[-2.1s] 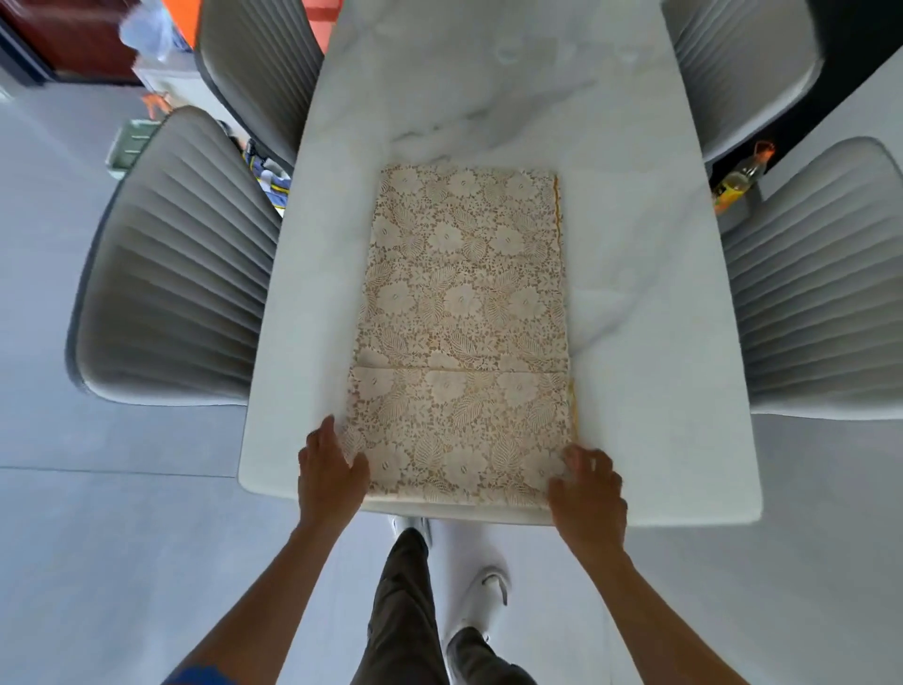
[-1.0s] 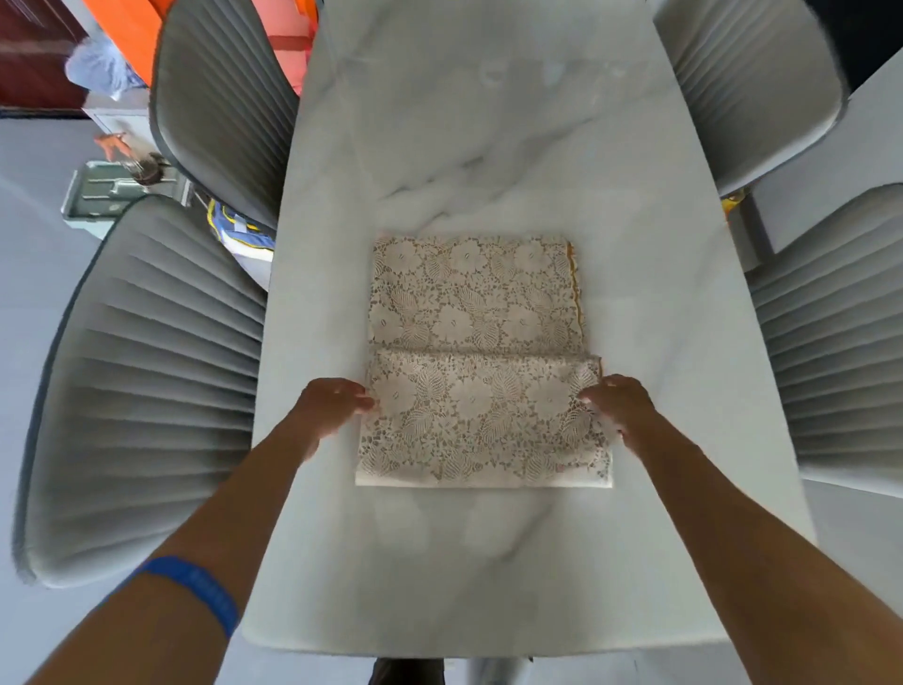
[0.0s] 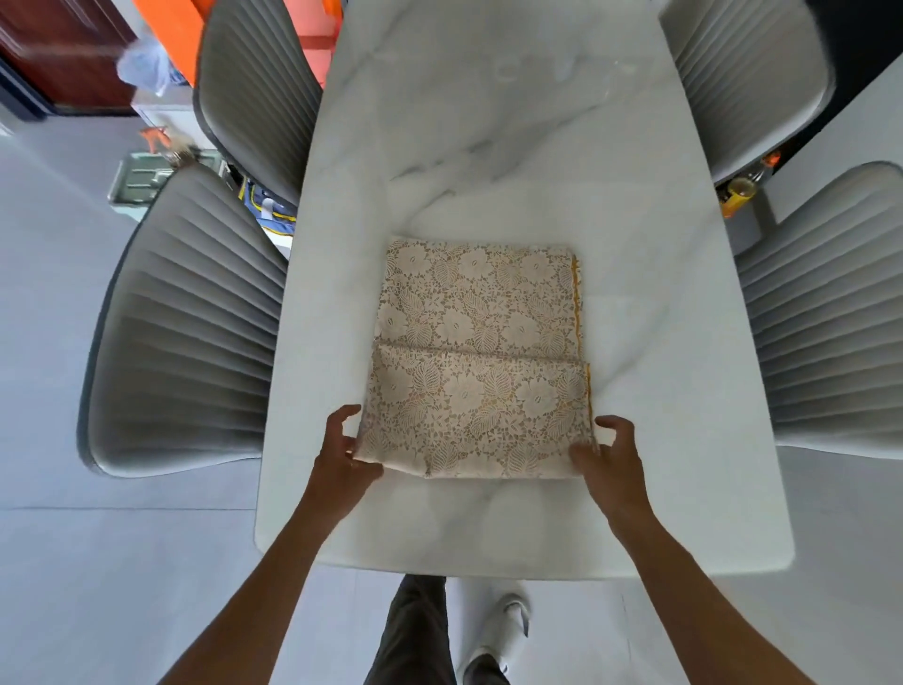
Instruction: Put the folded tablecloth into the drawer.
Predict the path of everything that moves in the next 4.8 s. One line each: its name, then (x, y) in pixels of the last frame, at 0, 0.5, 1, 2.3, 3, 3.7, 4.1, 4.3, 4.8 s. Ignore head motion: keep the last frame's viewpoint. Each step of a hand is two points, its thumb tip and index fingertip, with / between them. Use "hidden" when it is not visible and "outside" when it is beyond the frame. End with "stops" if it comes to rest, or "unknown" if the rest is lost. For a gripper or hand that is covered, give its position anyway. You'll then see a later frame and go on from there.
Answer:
cream lace tablecloth: (477, 362) (499, 412) (482, 388) (520, 349) (510, 392) (509, 400) (517, 407) (523, 408) (524, 396)
left hand: (379, 475)/(371, 422) (390, 513)/(383, 497) (369, 337)/(364, 351) (540, 474)/(554, 452) (459, 492)/(460, 484) (450, 503)/(473, 459) (451, 517)/(473, 465) (442, 497)/(474, 455) (460, 456)/(473, 441)
right hand: (576, 445)/(591, 427) (619, 506)/(611, 482) (589, 340)/(590, 339) (588, 358)/(554, 367) (566, 485)/(569, 485) (546, 508)/(560, 486) (549, 511)/(535, 498) (582, 487)/(559, 465) (571, 486)/(568, 459)

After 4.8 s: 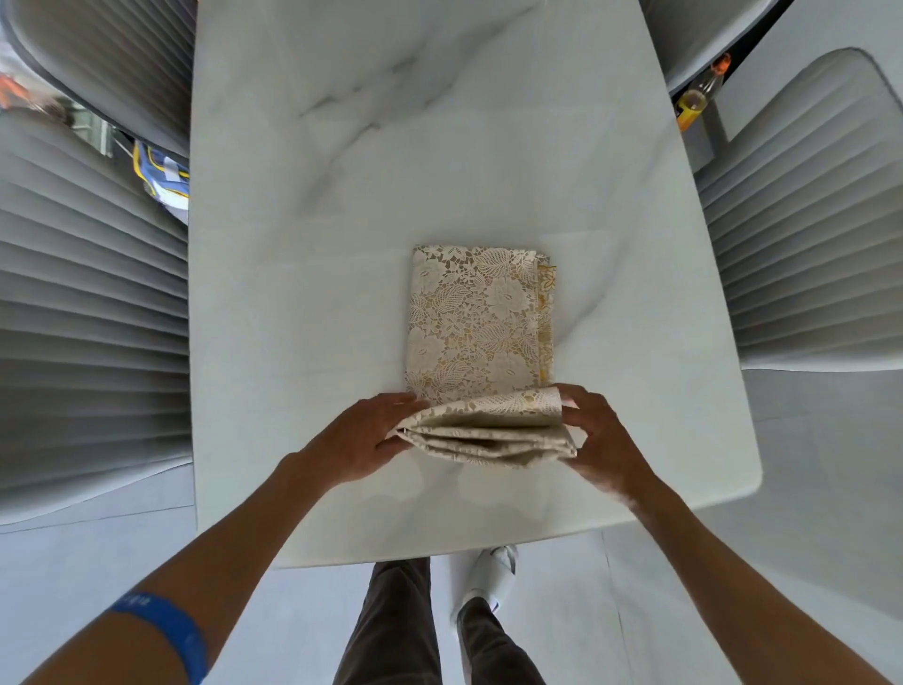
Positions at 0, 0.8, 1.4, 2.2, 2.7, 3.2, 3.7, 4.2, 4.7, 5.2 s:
cream lace tablecloth: (481, 356) (477, 325) (478, 313) (476, 376) (476, 375) (475, 342) (478, 337) (484, 347) (470, 340) (450, 367)
left hand: (417, 432)/(430, 412) (406, 348)/(408, 368) (412, 363)/(439, 327) (434, 424)/(435, 378) (425, 388)/(424, 381) (408, 394)/(429, 356) (407, 326)/(405, 344) (458, 352)/(451, 318) (476, 361)/(462, 311) (471, 392)/(443, 345)
right hand: (540, 447)/(535, 419) (548, 354)/(551, 373) (458, 384)/(472, 334) (514, 468)/(501, 403) (522, 458)/(509, 410) (528, 352)/(516, 343) (455, 316)/(472, 301) (464, 305)/(481, 310) (479, 347)/(476, 312) (469, 380)/(475, 339)

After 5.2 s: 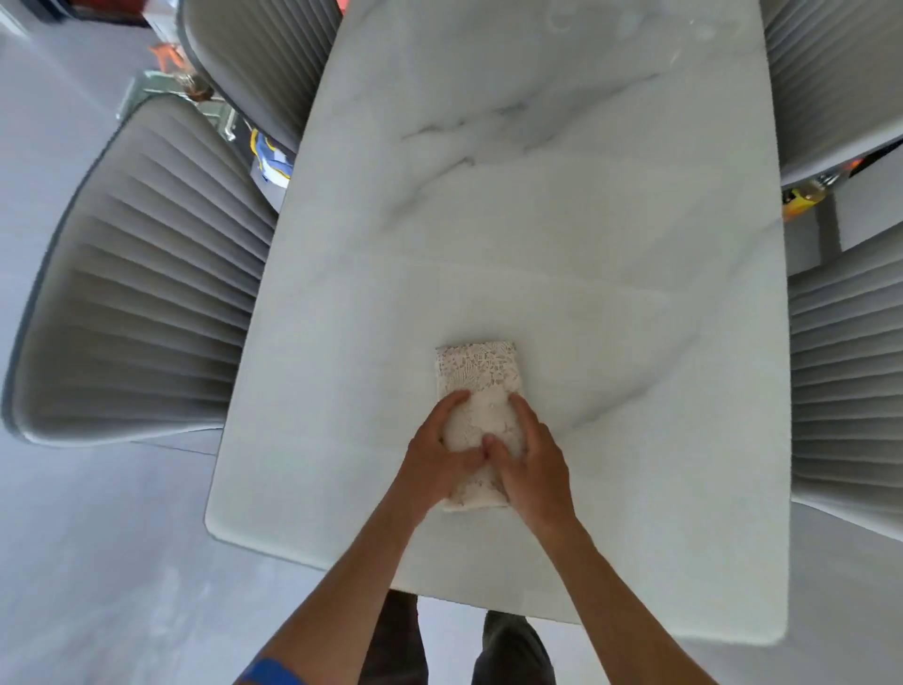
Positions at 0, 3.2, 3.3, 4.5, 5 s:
cream lace tablecloth: (478, 418) hidden hidden outside outside

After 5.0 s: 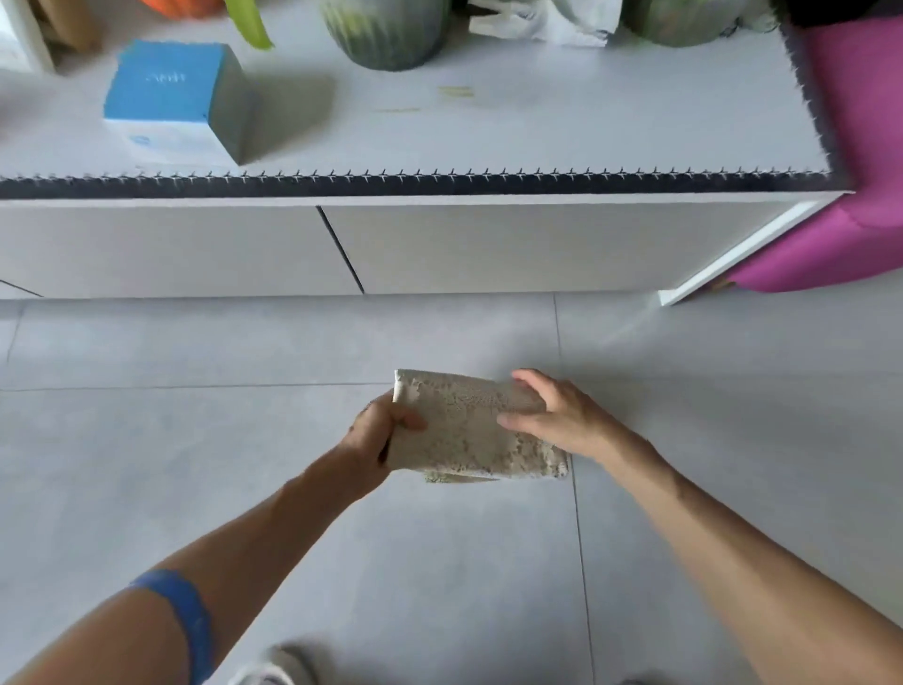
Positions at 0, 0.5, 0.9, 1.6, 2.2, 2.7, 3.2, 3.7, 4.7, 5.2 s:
cream lace tablecloth: (473, 427) (474, 438) (474, 438) (474, 438) (473, 445) (530, 483) (631, 437) (576, 396) (538, 332) (523, 339)
light grey cabinet drawer: (543, 247) (543, 247) (538, 248) (550, 255) (552, 287) (547, 285) (571, 396) (537, 426) stops
left hand: (421, 428)/(437, 414) (435, 361)/(436, 286) (400, 338)/(424, 257) (392, 311)/(408, 213) (408, 314)/(427, 235) (425, 310)/(425, 241) (404, 334)/(383, 370) (429, 315)/(466, 348) (451, 356)/(466, 320) (447, 355)/(455, 330)
right hand: (498, 417)/(508, 377) (575, 287)/(537, 297) (617, 278)/(557, 275) (624, 288)/(552, 298) (508, 442)/(538, 384) (538, 448)/(540, 411) (756, 310)/(757, 274) (662, 313)/(634, 311) (605, 334)/(592, 319) (579, 341)/(587, 318)

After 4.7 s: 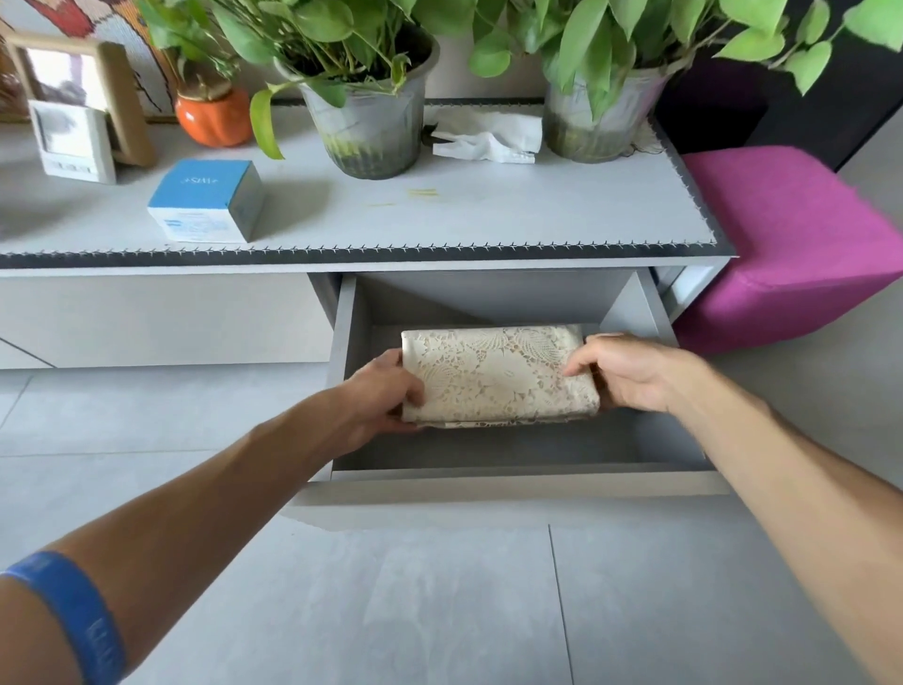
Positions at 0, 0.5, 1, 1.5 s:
light grey cabinet drawer: (515, 473) (515, 473) (507, 476) (519, 381)
left hand: (420, 399)/(434, 369) (420, 406)/(429, 385) (447, 532)/(477, 475) (423, 454)/(475, 416)
right hand: (559, 379)/(548, 368) (542, 393)/(549, 375) (547, 536)/(498, 455) (564, 439)/(525, 418)

